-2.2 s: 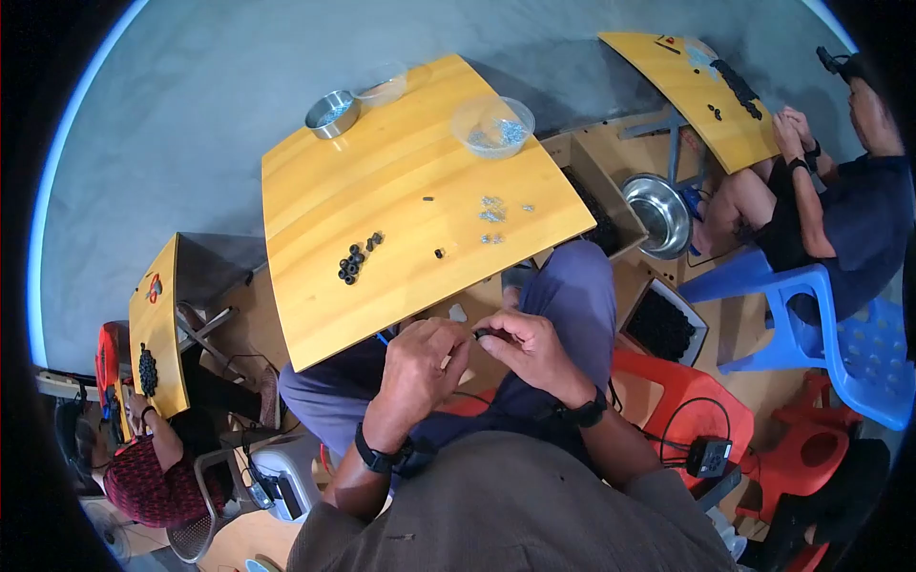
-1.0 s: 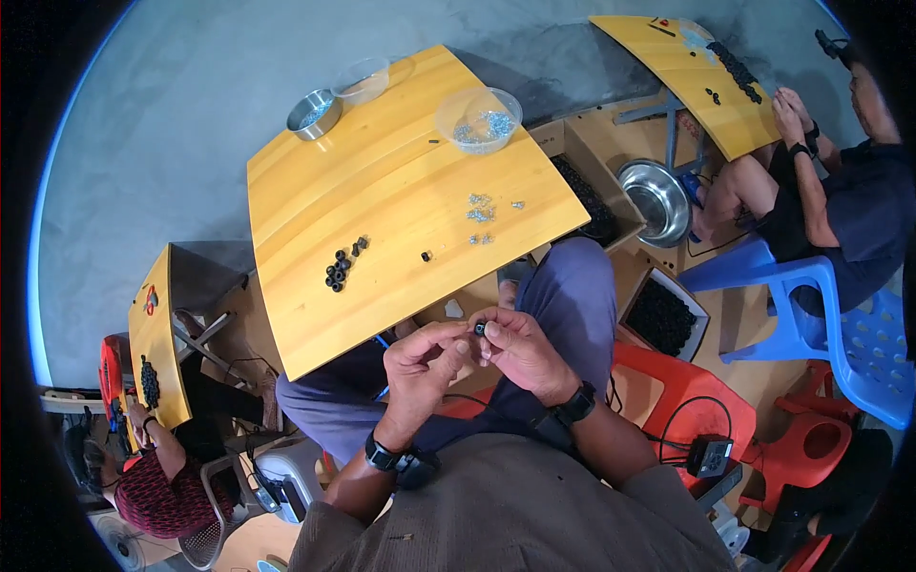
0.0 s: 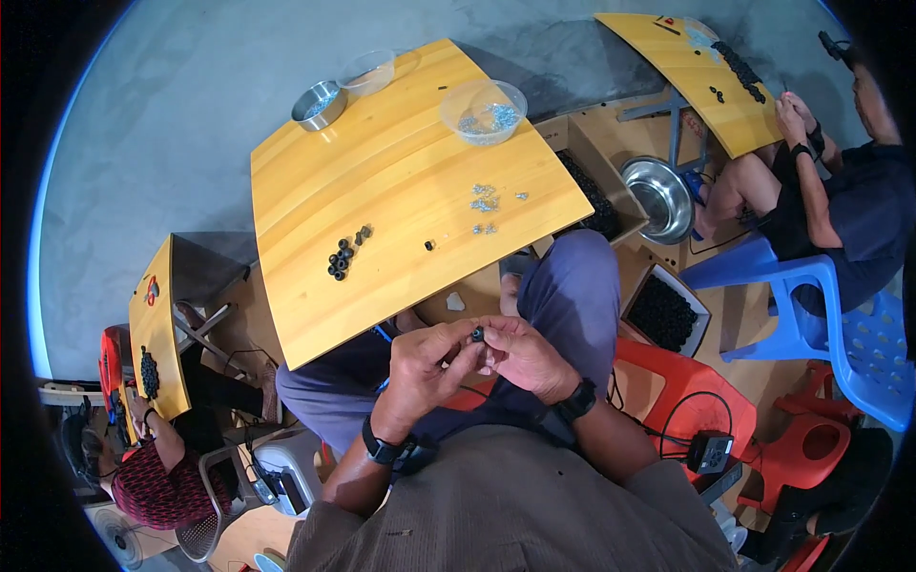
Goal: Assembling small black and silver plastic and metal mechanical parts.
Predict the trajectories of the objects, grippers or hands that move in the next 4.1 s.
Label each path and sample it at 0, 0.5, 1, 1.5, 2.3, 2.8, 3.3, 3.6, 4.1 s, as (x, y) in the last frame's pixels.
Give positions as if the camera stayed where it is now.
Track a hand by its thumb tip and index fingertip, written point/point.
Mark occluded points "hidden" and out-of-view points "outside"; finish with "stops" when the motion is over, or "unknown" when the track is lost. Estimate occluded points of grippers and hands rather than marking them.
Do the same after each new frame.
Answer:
black cylindrical plastic housing: (478, 335) (487, 327) (511, 305) (500, 314) (495, 313) (470, 332) (462, 351) stops
small black plastic insert: (429, 245) (429, 245) (424, 254) (420, 262) (444, 283) (452, 341) (435, 364) (436, 367) (445, 368)
left hand: (478, 350)/(473, 327) (480, 341)/(479, 319) (427, 251)/(422, 247) (414, 271)/(411, 266) (443, 293)/(439, 285) (455, 344)/(458, 330) (437, 366)/(439, 354) (438, 370)/(438, 354) (445, 371)/(446, 357)
right hand: (490, 330)/(466, 334) (493, 318)/(474, 321) (524, 305)/(502, 309) (513, 313)/(492, 320) (504, 313)/(489, 321) (481, 332)/(463, 331) (476, 351)/(454, 353) (470, 358)/(449, 358) (472, 358)/(449, 357)

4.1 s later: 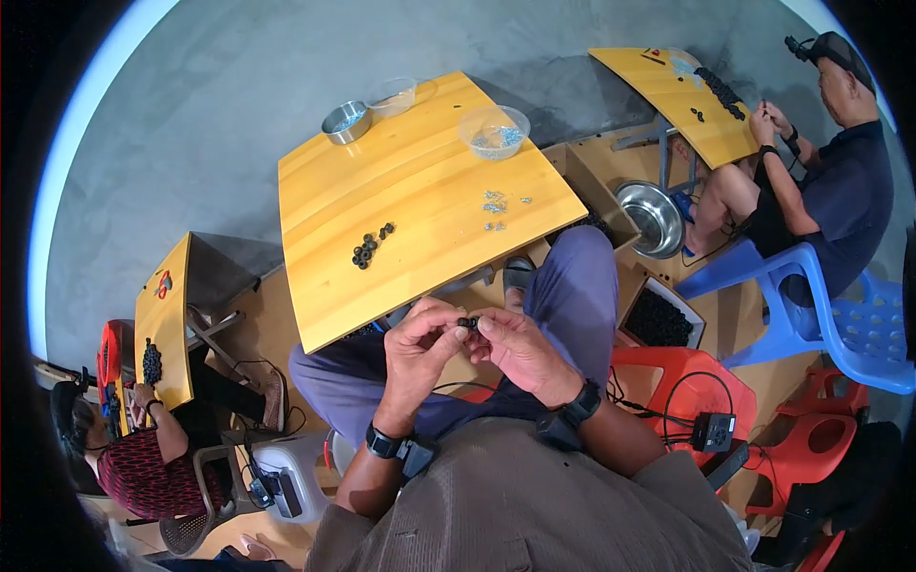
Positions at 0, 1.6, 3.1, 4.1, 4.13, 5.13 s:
left hand: (461, 334)/(463, 320) (479, 321)/(478, 340) (489, 313)/(484, 333) (458, 312)/(458, 312) (450, 309)/(451, 309) (361, 250)/(360, 236)
right hand: (485, 323)/(465, 324) (471, 339)/(466, 352) (472, 335)/(472, 348) (597, 207)/(588, 199) (599, 200)/(591, 193) (588, 221)/(585, 213)

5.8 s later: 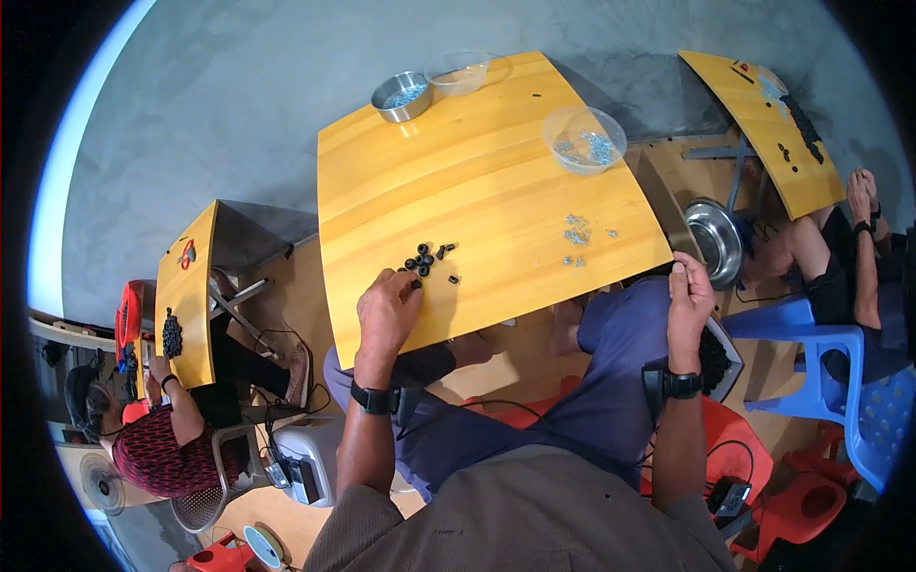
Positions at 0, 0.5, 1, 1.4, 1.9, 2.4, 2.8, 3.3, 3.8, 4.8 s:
black cylindrical plastic housing: (415, 285) (473, 328) (528, 378) (565, 357) (654, 311) (649, 313) stops
left hand: (413, 294)/(410, 283) (476, 348)/(472, 331) (524, 392)/(528, 372) (558, 368)/(562, 347) (562, 242)/(564, 231) (541, 234)/(539, 231) (529, 224)/(531, 215) (518, 221)/(519, 210) (546, 244)/(552, 234) (543, 238)/(547, 228)
right hand: (675, 267)/(672, 257) (547, 343)/(535, 338) (534, 376)/(520, 380) (577, 354)/(561, 359) (670, 312)/(649, 324) (661, 315)/(639, 316) (662, 315)/(640, 313) (663, 316)/(639, 317) (663, 316)/(639, 314) (658, 316)/(636, 309)

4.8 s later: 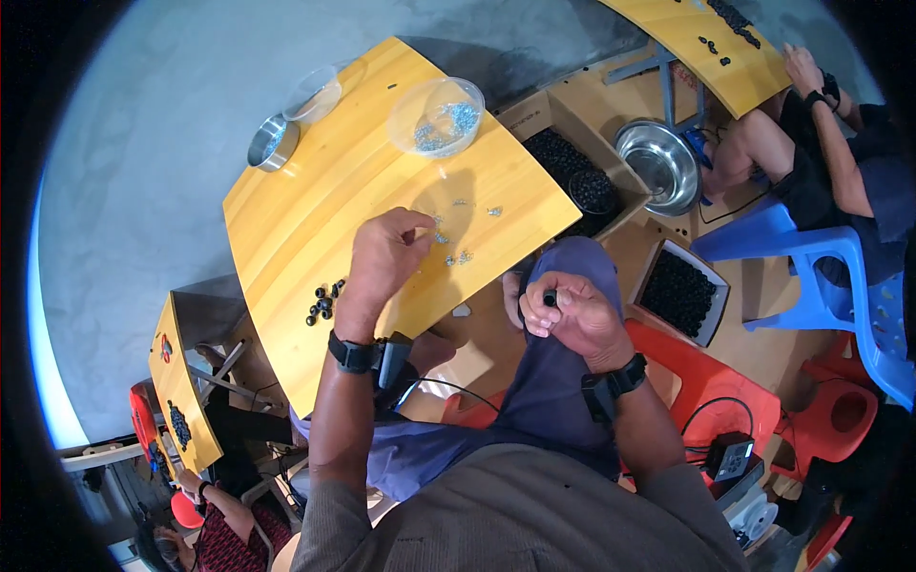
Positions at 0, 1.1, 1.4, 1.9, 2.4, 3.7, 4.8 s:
black cylindrical plastic housing: (550, 297) (548, 298) (549, 298) (547, 298) (541, 297) hidden (443, 380)
small silver metal spring: hidden hidden hidden hidden (431, 200) (462, 352) (441, 379)
left hand: (422, 242)/(424, 230) (444, 202)/(442, 194) (420, 203)/(416, 195) (420, 223)/(420, 216) (428, 209)/(430, 201) (451, 362)/(453, 360) (420, 376)/(421, 373)
right hand: (563, 297)/(533, 296) (563, 299)/(533, 301) (561, 298)/(531, 303) (561, 298)/(534, 307) (551, 296)/(527, 301) (472, 354)/(473, 369) (451, 378)/(441, 386)

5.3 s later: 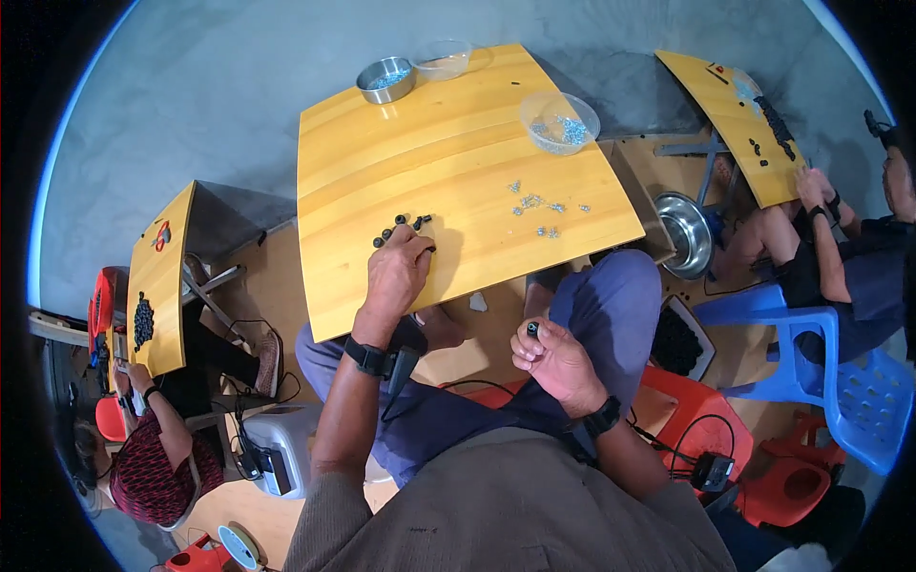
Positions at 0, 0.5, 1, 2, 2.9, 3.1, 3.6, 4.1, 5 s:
black cylindrical plastic housing: (532, 329) (498, 327) (505, 333) (509, 354) (504, 355) (501, 358) (488, 366) hidden hidden
small black plastic insert: (431, 249) (478, 331) (484, 340) (499, 361) (500, 364) hidden hidden hidden hidden
left hand: (424, 257)/(425, 246) (468, 341)/(472, 326) (480, 352)/(485, 334) (494, 365)/(494, 350) (495, 371)/(497, 355) (495, 373)/(498, 355) (490, 380)/(494, 362) (492, 355)/(489, 353) (497, 329)/(500, 345)
right hand: (545, 330)/(527, 337) (512, 329)/(490, 326) (518, 336)/(498, 333) (525, 356)/(501, 355) (512, 354)/(487, 349) (508, 355)/(485, 345) (498, 363)/(479, 364) (496, 362)/(481, 367) (486, 359)/(478, 364)

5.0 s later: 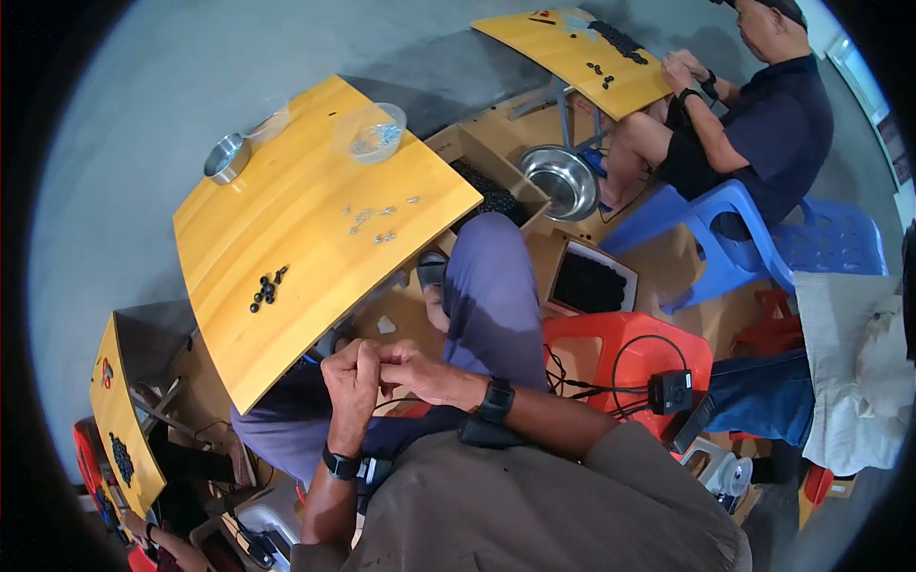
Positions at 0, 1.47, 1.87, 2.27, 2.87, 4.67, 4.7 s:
black cylindrical plastic housing: hidden hidden hidden hidden (261, 300) (437, 243) (445, 237)
left hand: (364, 345)/(380, 358) (270, 328)/(266, 325) (281, 284)/(273, 273) (283, 296)/(276, 289) (274, 310)/(266, 308) (347, 268)/(344, 262) (347, 260)/(343, 254)
right hand: (368, 376)/(363, 383) (489, 183)/(484, 178) (494, 196)/(487, 193) (493, 195)/(485, 193) (495, 193)/(486, 198) (444, 241)/(432, 254) (451, 239)/(438, 252)

